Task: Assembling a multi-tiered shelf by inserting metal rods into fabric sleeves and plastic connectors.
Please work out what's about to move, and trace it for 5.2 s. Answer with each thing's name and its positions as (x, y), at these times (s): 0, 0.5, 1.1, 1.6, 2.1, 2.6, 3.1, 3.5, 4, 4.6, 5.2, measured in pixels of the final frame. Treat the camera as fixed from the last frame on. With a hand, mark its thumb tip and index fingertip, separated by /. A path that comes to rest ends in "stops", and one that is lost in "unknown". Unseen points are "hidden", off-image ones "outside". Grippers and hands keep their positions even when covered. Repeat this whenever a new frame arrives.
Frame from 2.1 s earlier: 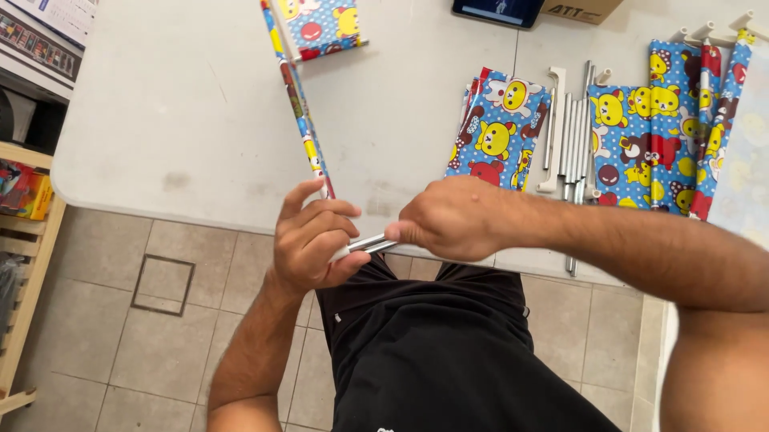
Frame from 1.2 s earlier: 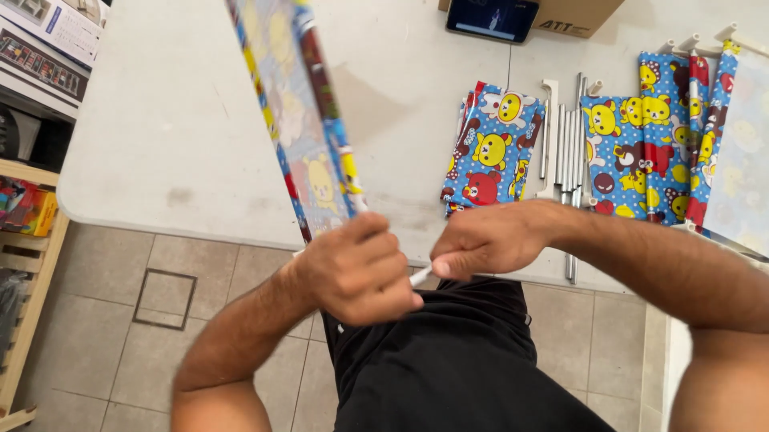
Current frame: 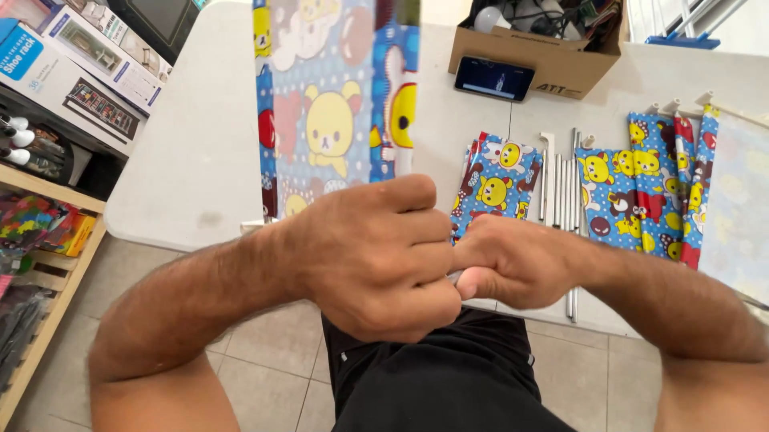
cartoon fabric shelf panel with white brackets: (336, 108) (313, 116) (297, 112) (335, 120) (189, 214) (306, 159) (310, 166) (335, 134) (316, 158) (316, 138) (313, 132)
small cartoon fabric sleeve: hidden hidden hidden hidden (212, 41) (346, 76) (333, 110) hidden hidden hidden (356, 143)
short metal rod: (459, 277) (474, 258) (480, 264) (461, 290) hidden hidden hidden hidden hidden hidden hidden
short metal rod: hidden hidden hidden hidden (338, 266) (412, 272) (422, 274) (416, 272) (420, 304) (422, 283) (429, 278)
short metal rod: hidden hidden hidden hidden (238, 37) (378, 101) (372, 152) hidden hidden hidden (368, 175)
short metal rod: hidden hidden hidden hidden hidden hidden (325, 59) hidden hidden hidden (344, 73)
left hand: (453, 294)/(411, 292) (465, 280)/(411, 277) (461, 295)/(404, 287) (453, 299)/(408, 301) (178, 331)/(131, 319) (271, 193)/(265, 213) (292, 111)/(235, 57) (396, 315)/(398, 269) (420, 323)/(382, 316) (412, 300)/(372, 294) (407, 302)/(368, 291)
right hand: (468, 288)/(473, 289) (476, 276)/(493, 249) (481, 281)/(500, 246) (474, 295)/(488, 284) (587, 163)/(586, 176) (459, 267)/(453, 235) (379, 305)/(408, 285) (412, 286)/(436, 272) (425, 314)/(447, 298) (429, 293)/(431, 278) (438, 292)/(434, 261)

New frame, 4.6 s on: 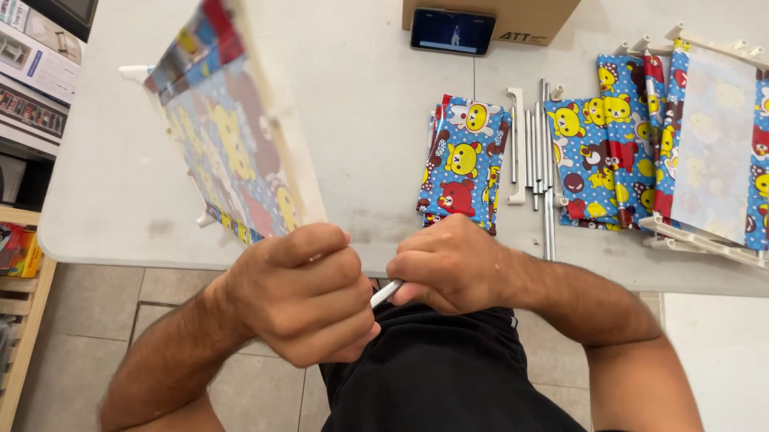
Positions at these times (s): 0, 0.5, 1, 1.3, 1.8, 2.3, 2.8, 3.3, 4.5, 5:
cartoon fabric shelf panel with white brackets: (234, 144) (228, 139) (254, 140) (245, 151) (172, 152) (181, 149) (188, 189) (231, 167) (267, 127) (267, 130)
small cartoon fabric sleeve: hidden (283, 145) (295, 122) (286, 134) (283, 147) (295, 137) (322, 228) (341, 251) (342, 225) (345, 225)
short metal rod: (393, 288) (399, 284) (418, 291) (418, 290) (568, 116) (501, 142) stops
short metal rod: hidden (308, 181) (334, 177) (317, 178) (331, 188) (336, 184) (368, 269) (362, 293) (342, 206) (349, 214)
short metal rod: hidden (253, 58) (286, 53) (260, 54) (257, 89) (267, 91) (314, 178) (349, 198) hidden hidden
left hand: (377, 323)/(333, 317) (371, 329)/(327, 315) (389, 339)/(346, 323) (396, 340)/(352, 321) (300, 348)/(272, 313) (291, 336)/(263, 303) outside/(84, 224) (183, 85)/(27, 23) (257, 136)/(264, 84) (284, 271)/(294, 202)
right hand: (400, 300)/(403, 277) (410, 300)/(404, 261) (426, 282)/(429, 266) (428, 299)/(426, 272) (548, 135)/(554, 144) (518, 124)/(528, 136) (420, 227)/(395, 215) (385, 265)/(377, 261) (376, 216)/(382, 218) (379, 218)/(378, 217)

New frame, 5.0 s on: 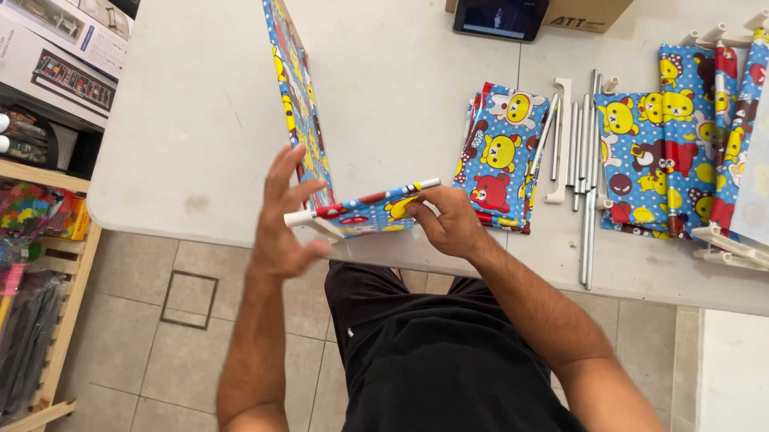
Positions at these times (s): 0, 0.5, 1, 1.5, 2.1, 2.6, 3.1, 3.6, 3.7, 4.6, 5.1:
cartoon fabric shelf panel with white brackets: (300, 108) (296, 104) (258, 126) (264, 129) (298, 112) (302, 136) (295, 146) (306, 138) (282, 130) (255, 115) (246, 119)
small cartoon fabric sleeve: (375, 210) (403, 209) (508, 157) (502, 172) (513, 176) stops
short metal rod: (379, 198) (392, 198) (294, 188) (322, 200) (414, 218) (433, 262) (454, 248) (448, 325) (452, 315) (466, 285) (435, 284)
short metal rod: hidden hidden (386, 224) (383, 238) (395, 256) hidden hidden hidden hidden hidden hidden
left hand: (312, 252)/(325, 183) (361, 225)/(336, 218) (269, 226)/(255, 219) (284, 229)/(272, 226) (379, 244)/(353, 241) (425, 295)/(384, 271) (441, 285)/(399, 274) (448, 371)/(406, 333) (452, 370)/(399, 331) (454, 344)/(393, 310) (425, 332)/(370, 299)
right hand: (409, 204)/(407, 203) (438, 209)/(437, 210) (542, 163)/(532, 167) (537, 142)/(537, 148) (484, 210)/(489, 183) (435, 263)/(455, 261) (451, 269)/(460, 239) (464, 333)/(463, 319) (467, 327)/(472, 301) (477, 306)/(485, 265) (452, 295)/(453, 279)

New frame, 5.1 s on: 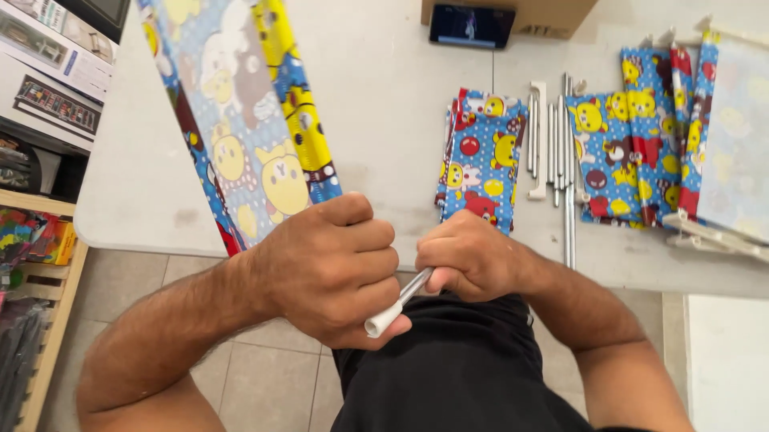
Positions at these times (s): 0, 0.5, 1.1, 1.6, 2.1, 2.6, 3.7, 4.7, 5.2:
cartoon fabric shelf panel with white brackets: (240, 126) (242, 120) (247, 125) (244, 122) (251, 122) (235, 160) (248, 100) (289, 174) (279, 174)
short metal rod: (422, 278) (423, 266) (432, 249) (436, 254) (429, 264) (569, 133) hidden hidden hidden
short metal rod: hidden hidden hidden hidden hidden (382, 297) (384, 297) (422, 286) (455, 277)
left hand: (412, 319)/(360, 292) (411, 302)/(356, 278) (419, 282)/(361, 267) (424, 283)/(366, 270) (420, 290)/(363, 274) (237, 250)/(246, 245) (328, 209)/(321, 205) (438, 322)/(414, 291) (460, 313)/(406, 292)
right hand: (436, 285)/(438, 275) (434, 270)/(430, 267) (435, 259)/(434, 248) (444, 266)/(443, 243) (443, 265)/(431, 263) (546, 140)/(551, 162) (384, 304)/(410, 287) (447, 297)/(453, 291) (457, 287)/(467, 262)

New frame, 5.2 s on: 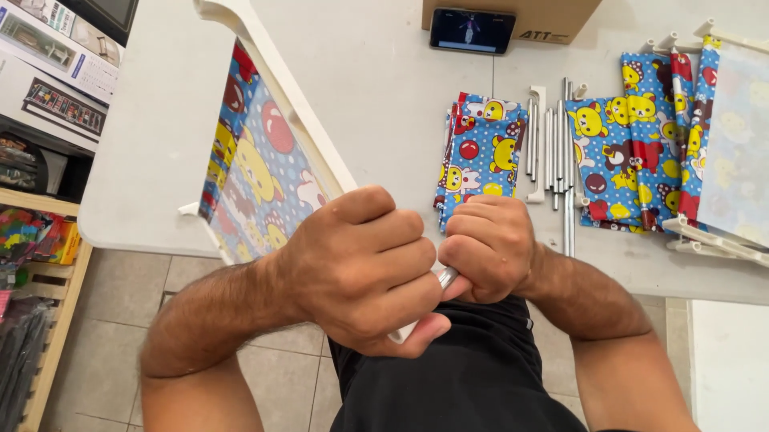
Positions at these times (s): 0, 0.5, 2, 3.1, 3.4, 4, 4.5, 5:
cartoon fabric shelf panel with white brackets: (270, 174) (249, 166) (226, 177) (223, 194) (240, 239) (260, 216) (263, 201) (269, 239)
short metal rod: (448, 277) hidden hidden (413, 281) (413, 251) (425, 258) (420, 270) (416, 281)
left hand: (450, 313)/(397, 292) (458, 348)/(431, 327) (420, 354)/(391, 326) (422, 311)/(387, 287) (419, 265)/(372, 258) (432, 270)/(380, 263) (453, 290)/(416, 270) (428, 393)/(413, 357)
right hand: (449, 287)/(462, 262) (438, 321)/(449, 312) (416, 316)/(426, 313) (423, 295)/(422, 278) (416, 268)/(420, 253) (435, 273)/(431, 249) (459, 273)/(462, 263) (436, 354)/(456, 351)

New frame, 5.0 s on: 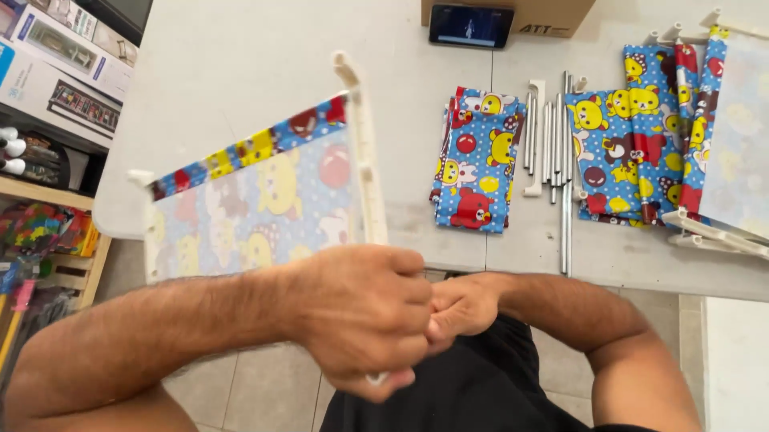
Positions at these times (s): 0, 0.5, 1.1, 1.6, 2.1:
cartoon fabric shelf panel with white brackets: (258, 216) (257, 288) (272, 393) outside outside
short metal rod: (404, 261) (402, 272) (442, 364) outside hidden
left hand: (411, 367)/(398, 332) (397, 290)/(352, 288) outside/(417, 411) outside outside
right hand: (426, 334)/(447, 333) (411, 287)/(418, 277) (453, 407)/(443, 376) outside outside

